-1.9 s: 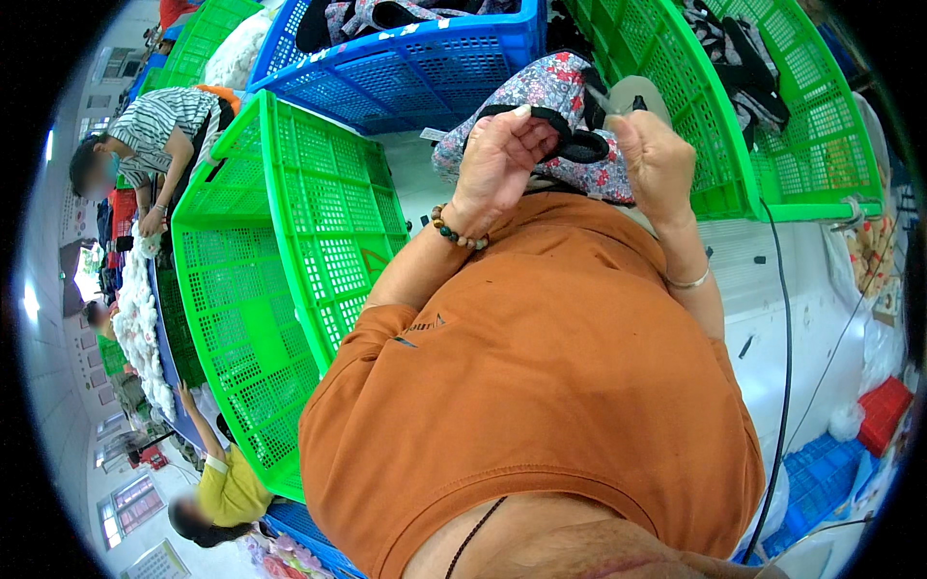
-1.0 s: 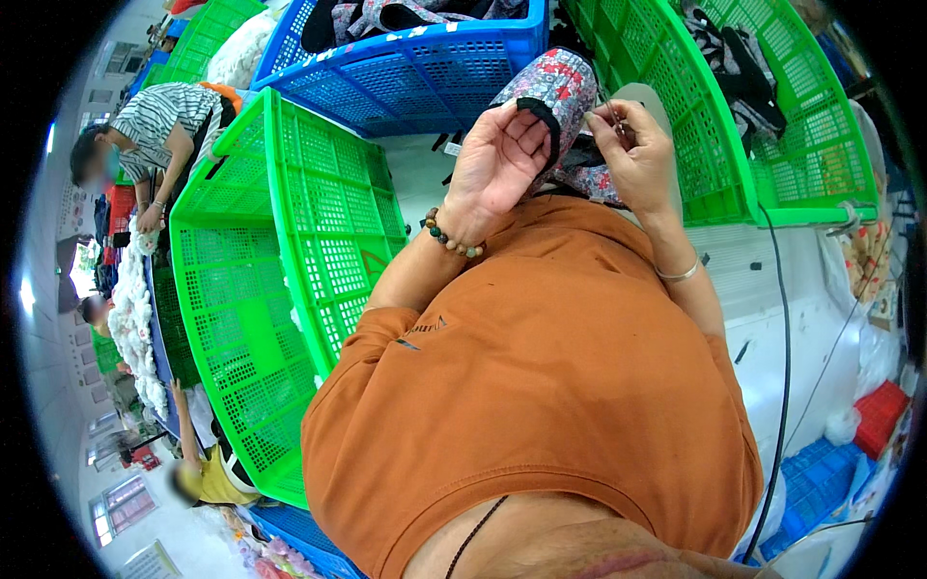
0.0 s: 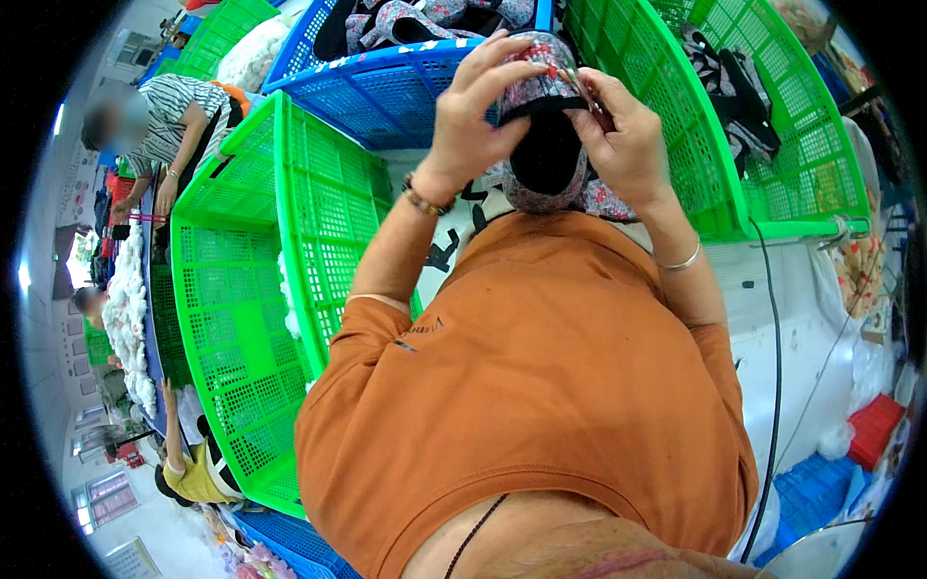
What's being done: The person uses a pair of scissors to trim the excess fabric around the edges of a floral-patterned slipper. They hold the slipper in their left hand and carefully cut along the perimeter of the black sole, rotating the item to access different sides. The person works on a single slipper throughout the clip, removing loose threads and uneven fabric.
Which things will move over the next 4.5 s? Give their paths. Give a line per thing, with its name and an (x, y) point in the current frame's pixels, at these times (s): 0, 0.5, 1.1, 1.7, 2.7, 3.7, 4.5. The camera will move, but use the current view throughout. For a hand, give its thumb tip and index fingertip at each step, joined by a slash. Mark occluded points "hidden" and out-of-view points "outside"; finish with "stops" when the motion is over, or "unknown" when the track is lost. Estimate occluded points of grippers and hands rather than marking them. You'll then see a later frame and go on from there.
floral slipper with black sole: (545, 123) (568, 135) (572, 132) (530, 156) (512, 193) (518, 196) (495, 187)
small thread scissors: (585, 93) (614, 77) (636, 77) (632, 113) (600, 164) (604, 157) (588, 152)
left hand: (527, 110)/(544, 71) (564, 97)/(574, 94) (564, 109)/(579, 79) (532, 90)/(554, 88) (542, 141)/(555, 145) (561, 152)/(568, 152) (508, 120)/(527, 118)
right hand: (573, 108)/(576, 75) (595, 102)/(596, 109) (618, 83)/(615, 103) (606, 109)/(608, 131) (596, 171)/(621, 172) (600, 168)/(629, 164) (573, 165)/(591, 160)

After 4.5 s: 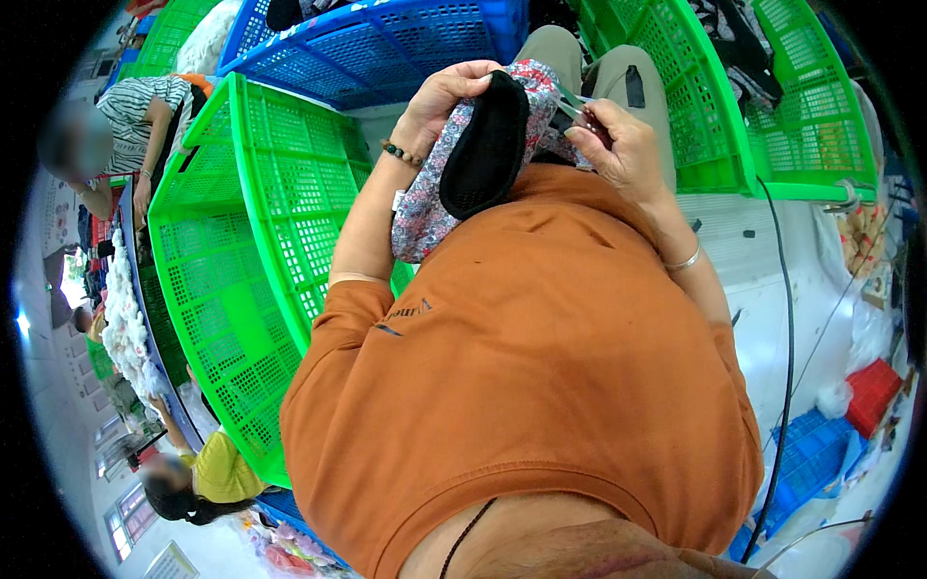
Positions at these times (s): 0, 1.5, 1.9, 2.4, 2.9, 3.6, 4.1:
floral slipper with black sole: (475, 156) (451, 158) (452, 156) (481, 154) (508, 130) (520, 138) (495, 130)
small thread scissors: (582, 114) (513, 159) (514, 137) (574, 93) (584, 89) (611, 91) (628, 94)
left hand: (484, 79)/(507, 75) (440, 80)/(459, 73) (441, 80)/(459, 72) (503, 93)/(511, 81) (514, 131)/(509, 118) (520, 147)/(521, 132) (522, 154)/(544, 129)
right hand: (564, 131)/(586, 122) (520, 169)/(542, 153) (517, 151)/(542, 133) (537, 103)/(539, 86) (550, 93)/(563, 83) (587, 90)/(595, 90) (600, 90)/(609, 91)

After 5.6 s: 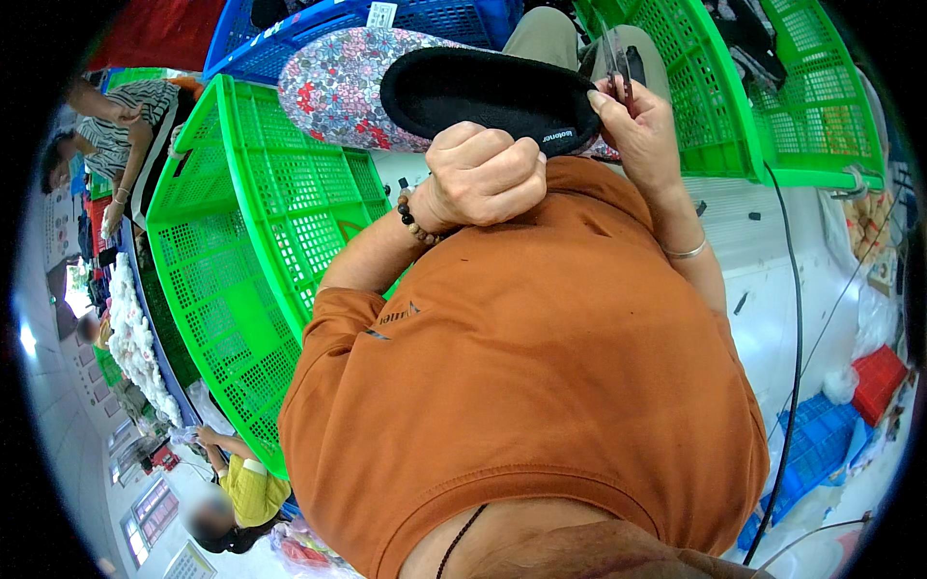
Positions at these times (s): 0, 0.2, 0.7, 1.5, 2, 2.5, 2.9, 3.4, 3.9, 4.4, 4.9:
floral slipper with black sole: (442, 94) (434, 87) (459, 97) (483, 91) (433, 27) (450, 97) (437, 94) (457, 102) (463, 103) (463, 104) (486, 114)
small thread scissors: (620, 75) (631, 71) (608, 155) (612, 198) (507, 186) (561, 70) (578, 68) (579, 60) (578, 56) (604, 56) (597, 54)
left hand: (533, 159)/(533, 170) (531, 158)/(534, 166) (531, 168)/(540, 160) (539, 141)/(531, 106) (442, 38)/(434, 10) (388, 105)/(440, 56) (394, 117)/(415, 103) (419, 117)/(440, 104) (429, 122)/(450, 106) (437, 121)/(456, 104) (443, 100)/(475, 79)
right hand: (590, 93)/(590, 103) (596, 94)/(591, 97) (591, 150)/(595, 129) (597, 148)/(608, 151) (511, 173)/(496, 166) (553, 91)/(568, 84) (566, 83)/(578, 80) (575, 78)/(584, 72) (575, 77)/(583, 73) (591, 63)/(592, 68) (598, 73)/(602, 80)

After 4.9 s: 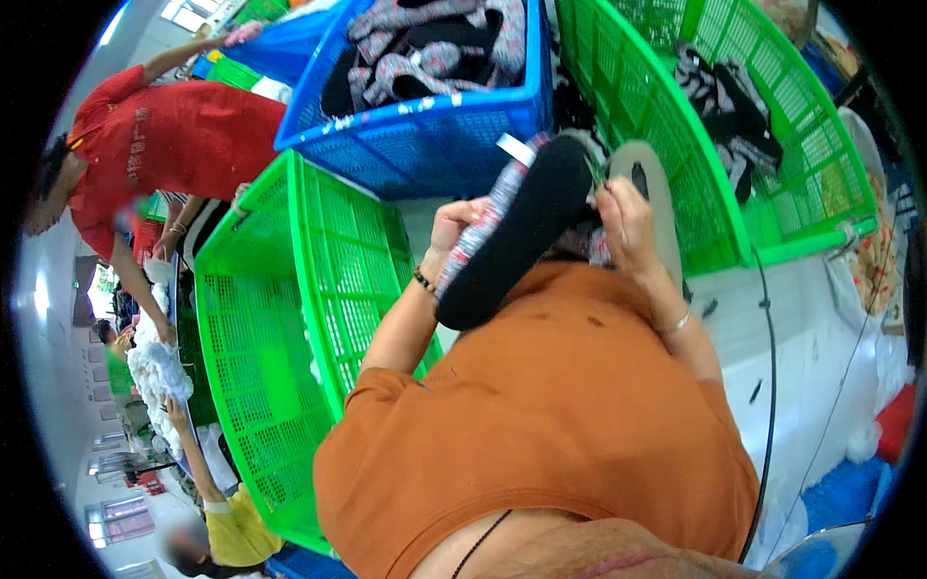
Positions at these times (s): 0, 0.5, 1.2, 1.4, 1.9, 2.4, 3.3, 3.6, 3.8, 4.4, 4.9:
floral slipper with black sole: (514, 229) outside hidden hidden hidden hidden hidden hidden hidden hidden hidden
floral slipper with black sole: (582, 240) (582, 240) (588, 222) (592, 214) (558, 223) (525, 203) (511, 200) (528, 204) (540, 204) (528, 192) (535, 191)
small thread scissors: (598, 177) (608, 181) (648, 164) (649, 170) (632, 163) (609, 166) (599, 156) (595, 164) (613, 151) (600, 180) (597, 168)
left hand: (483, 215)/(508, 200) (392, 25)/(387, 10) (587, 247)/(590, 227) (587, 232)/(592, 217) (533, 178)/(552, 175) (506, 158)/(536, 157) (546, 222)/(547, 185) (552, 225)/(551, 190) (550, 224)/(550, 189) (482, 197)/(529, 178) (487, 205)/(535, 180)
right hand: (599, 194)/(603, 198) (598, 197)/(604, 202) (649, 168)/(643, 181) (647, 173)/(646, 186) (615, 176)/(611, 164) (585, 186)/(588, 176) (592, 174)/(615, 154) (586, 181)/(613, 173) (597, 168)/(622, 167) (584, 190)/(602, 180) (586, 178)/(601, 171)

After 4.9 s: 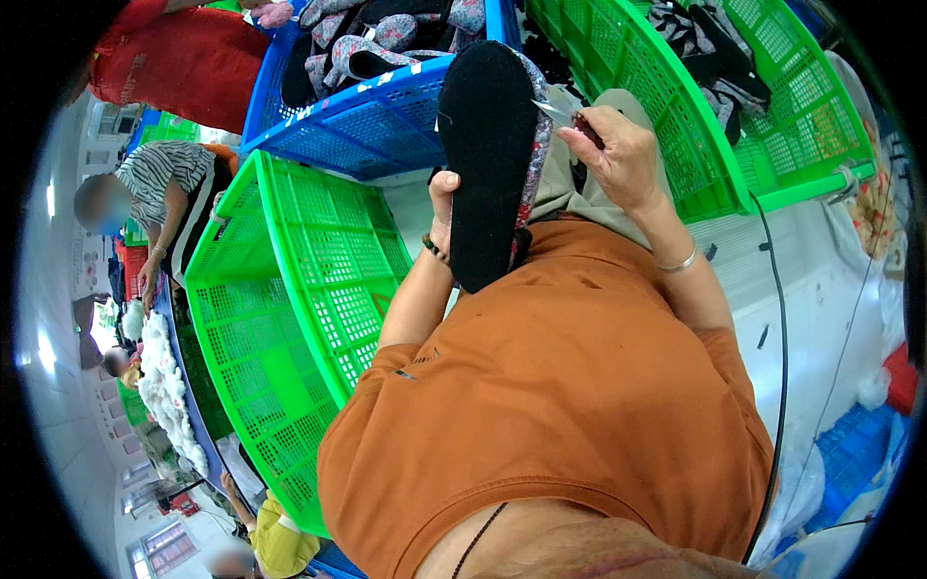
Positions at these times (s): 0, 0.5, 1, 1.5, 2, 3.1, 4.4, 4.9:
small thread scissors: (574, 122) (582, 137) (590, 116) (614, 92) (562, 143) (565, 140) (576, 128) (565, 133)
left hand: (459, 175)/(508, 141) (450, 170)/(500, 141) (446, 174)/(490, 138) (458, 174)/(502, 139) (443, 175)/(489, 139) stops
right hand: (563, 133)/(579, 124) (567, 152)/(590, 144) (572, 121)/(583, 129) (591, 90)/(593, 98) (553, 153)/(569, 148) (553, 150)/(576, 147) (555, 135)/(579, 140) (554, 146)/(579, 142)

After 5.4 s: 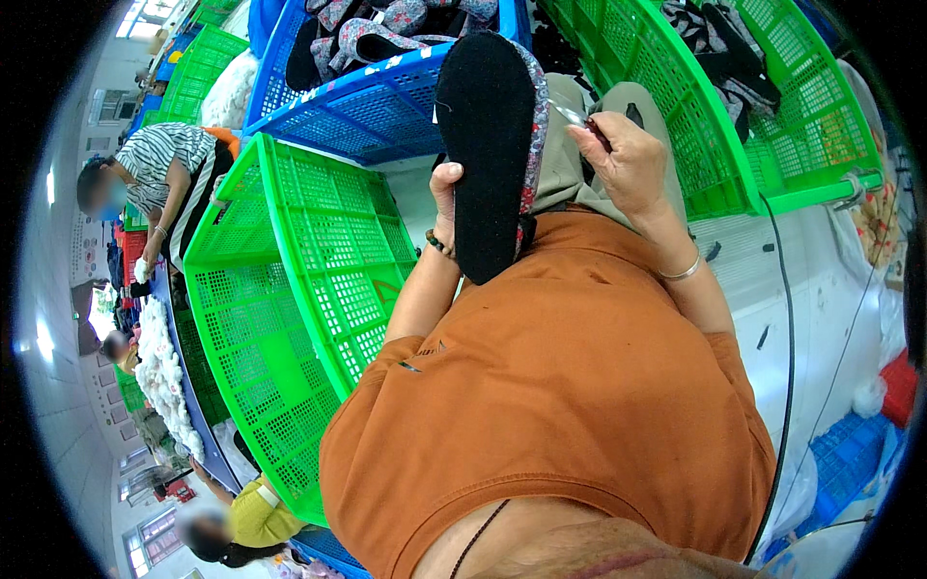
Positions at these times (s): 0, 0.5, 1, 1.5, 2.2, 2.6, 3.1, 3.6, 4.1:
floral slipper with black sole: (492, 153) (494, 152) (506, 171) (509, 182) (517, 207) (526, 212) (532, 221) (526, 223) (536, 215)
small thread scissors: (584, 123) (601, 101) (560, 164) (553, 158) (572, 149) (578, 181) (570, 183) (572, 180) (594, 151)
left hand: (456, 164)/(503, 131) (459, 160)/(505, 131) (481, 136)/(487, 131) (496, 173)/(502, 171) (495, 171)/(514, 174) (526, 209)/(538, 201) (537, 209)/(540, 198) (528, 208)/(528, 213) (543, 160)/(546, 171)
right hand: (571, 131)/(592, 135) (588, 109)/(602, 120) (533, 179)/(542, 169) (539, 174)/(548, 176) (557, 177)/(563, 167) (567, 207)/(580, 197) (571, 223)/(583, 211) (574, 216)/(587, 205) (588, 188)/(603, 184)

